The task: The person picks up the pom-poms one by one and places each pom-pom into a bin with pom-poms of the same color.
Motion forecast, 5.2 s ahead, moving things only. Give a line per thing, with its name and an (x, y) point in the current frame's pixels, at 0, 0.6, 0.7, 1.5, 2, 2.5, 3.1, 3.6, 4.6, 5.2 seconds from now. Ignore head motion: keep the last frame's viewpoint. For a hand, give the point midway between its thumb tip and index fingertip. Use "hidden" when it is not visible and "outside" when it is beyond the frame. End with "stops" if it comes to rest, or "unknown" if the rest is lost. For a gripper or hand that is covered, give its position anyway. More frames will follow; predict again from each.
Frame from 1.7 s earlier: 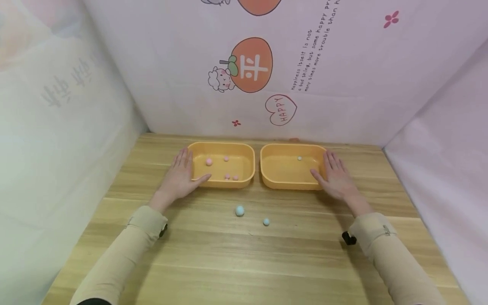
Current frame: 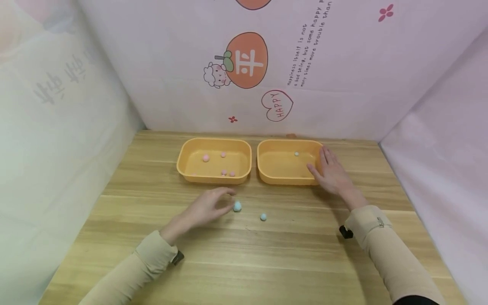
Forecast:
large light blue pom-pom: (237, 207) (237, 207) (237, 207) (237, 208) (242, 208) (248, 196) (260, 176) (269, 167) (288, 164) (290, 176)
left hand: (239, 200) (242, 203) (243, 204) (245, 210) (250, 209) (255, 197) (268, 178) (276, 168) (296, 165) (286, 161)

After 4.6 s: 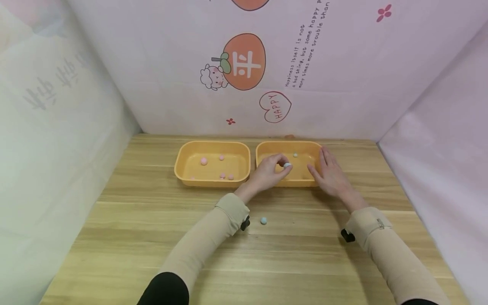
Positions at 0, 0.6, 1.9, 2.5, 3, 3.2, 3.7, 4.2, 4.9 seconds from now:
large light blue pom-pom: (287, 166) (290, 178) stops
left hand: (295, 167) (286, 162) (272, 198) (271, 210) (273, 217) (272, 218) (270, 220) (267, 219) (265, 218)

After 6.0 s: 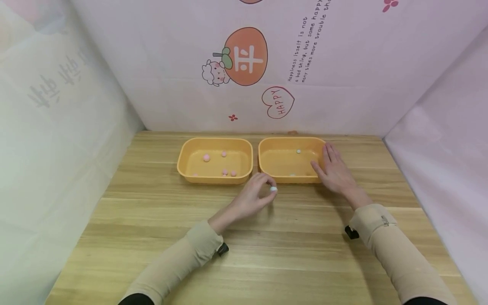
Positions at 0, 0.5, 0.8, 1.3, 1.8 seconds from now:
small light blue pom-pom: (274, 189) (276, 170) (278, 165) (282, 160) hidden
left hand: (281, 190) (283, 171) (285, 166) (289, 162) (289, 160)

